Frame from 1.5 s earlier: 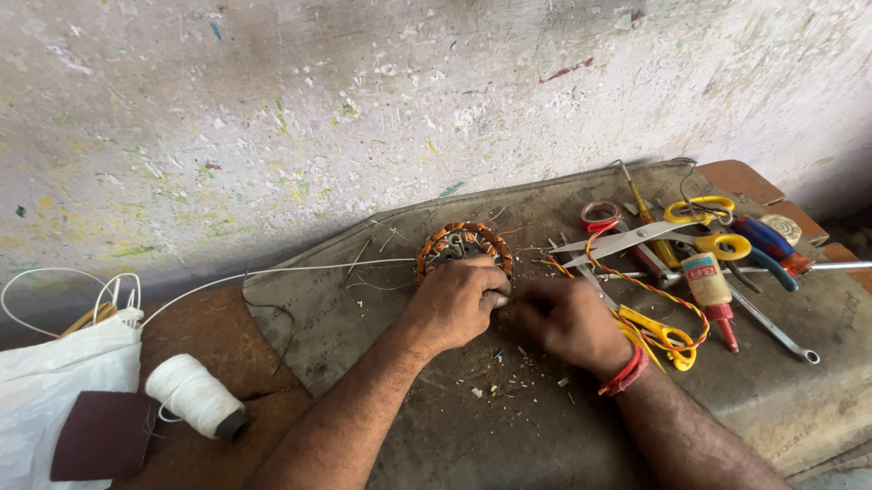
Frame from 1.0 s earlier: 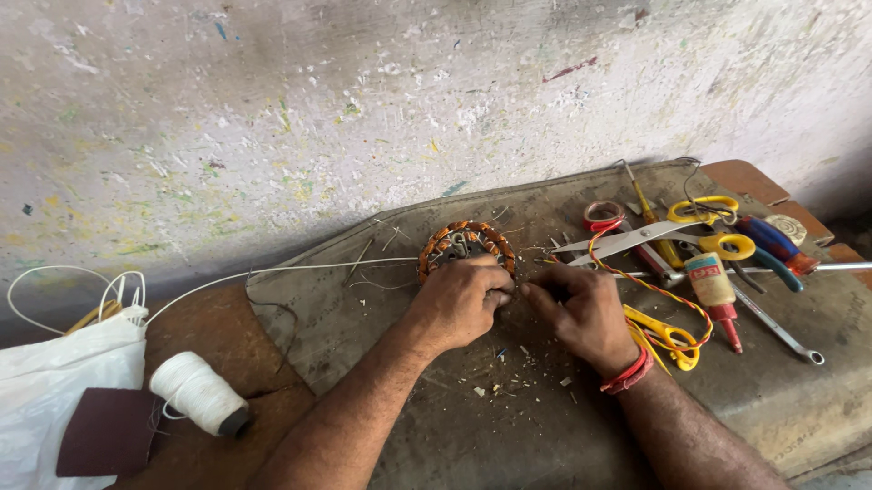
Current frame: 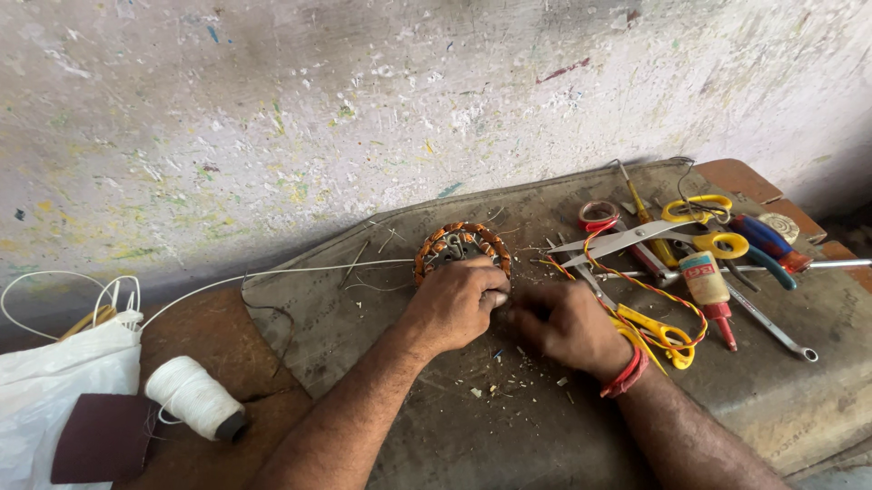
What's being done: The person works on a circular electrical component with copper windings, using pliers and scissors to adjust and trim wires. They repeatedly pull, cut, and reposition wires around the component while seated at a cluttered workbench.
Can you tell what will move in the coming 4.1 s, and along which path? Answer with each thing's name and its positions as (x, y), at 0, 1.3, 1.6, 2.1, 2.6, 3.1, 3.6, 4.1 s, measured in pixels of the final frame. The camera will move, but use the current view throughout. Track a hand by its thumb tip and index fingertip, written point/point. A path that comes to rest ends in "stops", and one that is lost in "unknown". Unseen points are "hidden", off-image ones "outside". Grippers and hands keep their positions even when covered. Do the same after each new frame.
right hand: (519, 312)/(518, 304) (544, 272)/(554, 277) (515, 305)/(512, 288) (520, 295)/(525, 287) (515, 287)/(523, 274) (517, 297)/(507, 283) (516, 295)/(515, 283) (512, 295)/(517, 285)

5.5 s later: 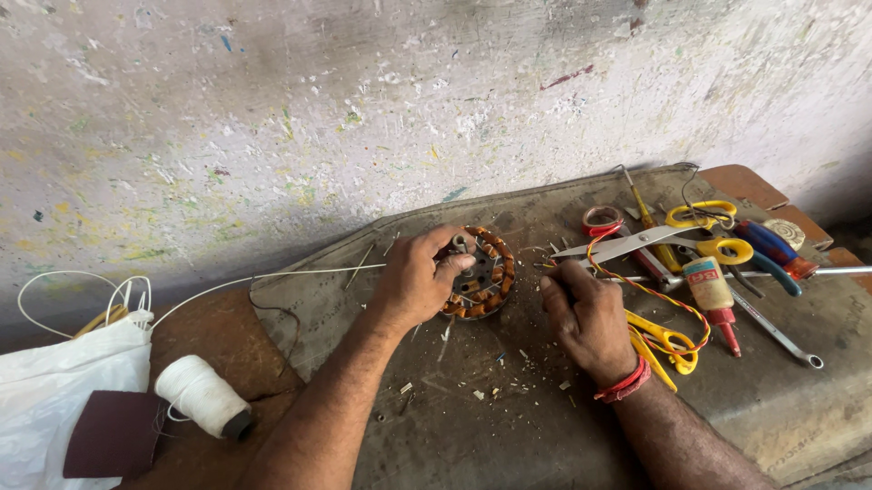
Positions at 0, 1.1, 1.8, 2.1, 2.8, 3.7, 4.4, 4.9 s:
left hand: (473, 258)/(472, 242) (499, 335)/(493, 313) (495, 352)/(496, 321) (512, 393)/(517, 368) (485, 323)/(510, 282) (494, 310)/(503, 294) (500, 300)/(501, 297) (503, 297)/(501, 291)
right hand: (546, 281)/(550, 287) (520, 327)/(521, 322) (524, 324)/(527, 319) (531, 316)/(540, 312) (531, 321)/(538, 312) (536, 321)/(540, 322) (519, 315)/(529, 303) (520, 317)/(529, 313)

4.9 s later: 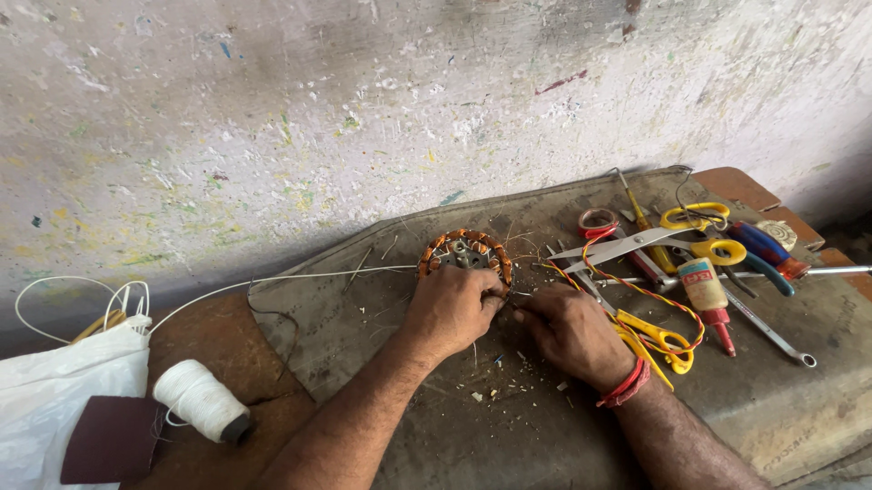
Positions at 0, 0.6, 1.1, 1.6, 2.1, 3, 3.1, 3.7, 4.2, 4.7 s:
left hand: (503, 298)/(500, 293) (499, 306)/(499, 298) (514, 284)/(506, 276) (528, 300)/(528, 291) (502, 293)/(508, 285) (494, 304)/(499, 294) (494, 304)/(499, 293) (499, 305)/(504, 289) (503, 303)/(502, 293) (493, 306)/(498, 295)
right hand: (519, 318)/(528, 314) (519, 321)/(523, 311) (516, 319)/(516, 306) (515, 325)/(507, 304) (520, 309)/(522, 306) (526, 312)/(527, 312) (527, 311)/(527, 312) (534, 295)/(525, 300) (572, 272)/(579, 272) (522, 318)/(514, 288)

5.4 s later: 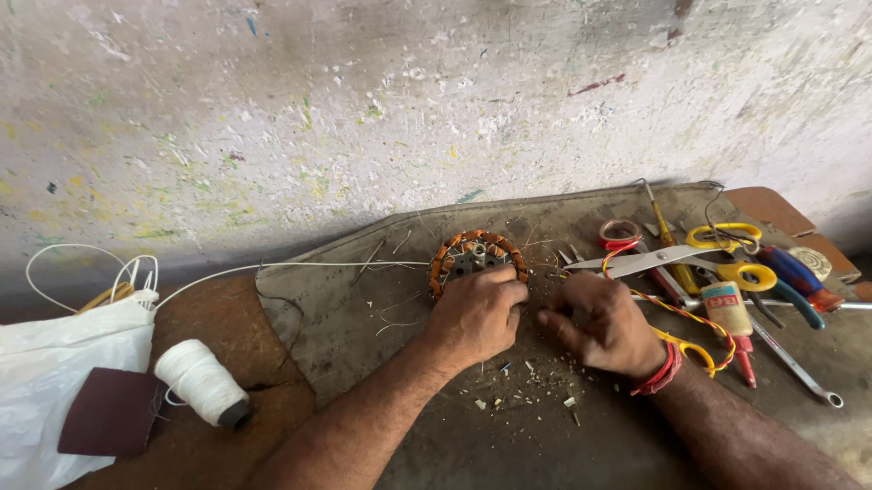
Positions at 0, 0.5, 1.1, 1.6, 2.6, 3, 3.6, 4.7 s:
left hand: (512, 309)/(515, 306) (520, 308)/(517, 309) (527, 312)/(526, 304) (525, 312)/(526, 310) (535, 314)/(530, 310) stops

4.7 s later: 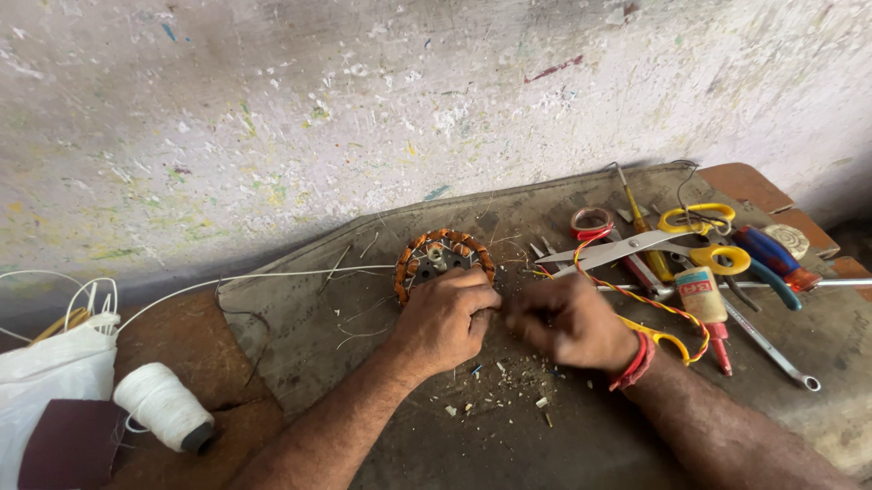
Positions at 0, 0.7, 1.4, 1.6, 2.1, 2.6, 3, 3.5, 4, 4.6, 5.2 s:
left hand: (492, 315)/(491, 309) (493, 314)/(492, 311) (493, 311)/(492, 309) (492, 313)/(491, 312) (492, 314)/(492, 312) (493, 312)/(490, 310) (487, 313)/(482, 298) stops
right hand: (516, 322)/(512, 318) (520, 313)/(521, 309) (519, 331)/(517, 324) (520, 313)/(525, 309) (512, 315)/(524, 317) (523, 292)/(535, 286) (513, 321)/(500, 304) (519, 307)/(515, 299) (511, 299)/(509, 284) (508, 308)/(502, 293) (509, 302)/(506, 293)

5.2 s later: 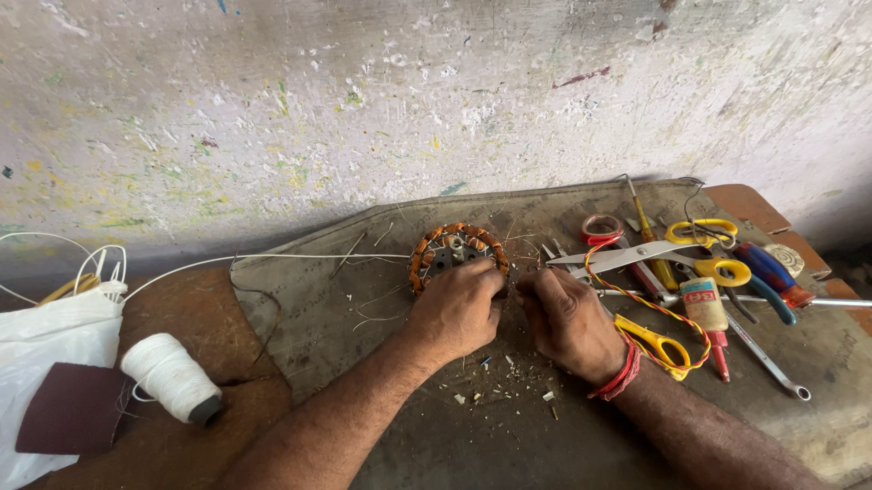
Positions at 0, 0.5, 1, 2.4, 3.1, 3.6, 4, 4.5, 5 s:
left hand: (491, 308)/(492, 293) (493, 309)/(496, 295) (508, 313)/(513, 320) (512, 296)/(513, 289) (500, 306)/(512, 291) (504, 295)/(515, 285) (477, 257)/(477, 208) (474, 249)/(476, 231) (477, 256)/(478, 227)
right hand: (527, 300)/(527, 290) (526, 297)/(526, 281) (569, 261)/(571, 246) (542, 275)/(540, 300) (541, 332)/(545, 342) (552, 340)/(540, 344) (597, 247)/(586, 245) (575, 265)/(584, 243) (553, 306)/(564, 293)

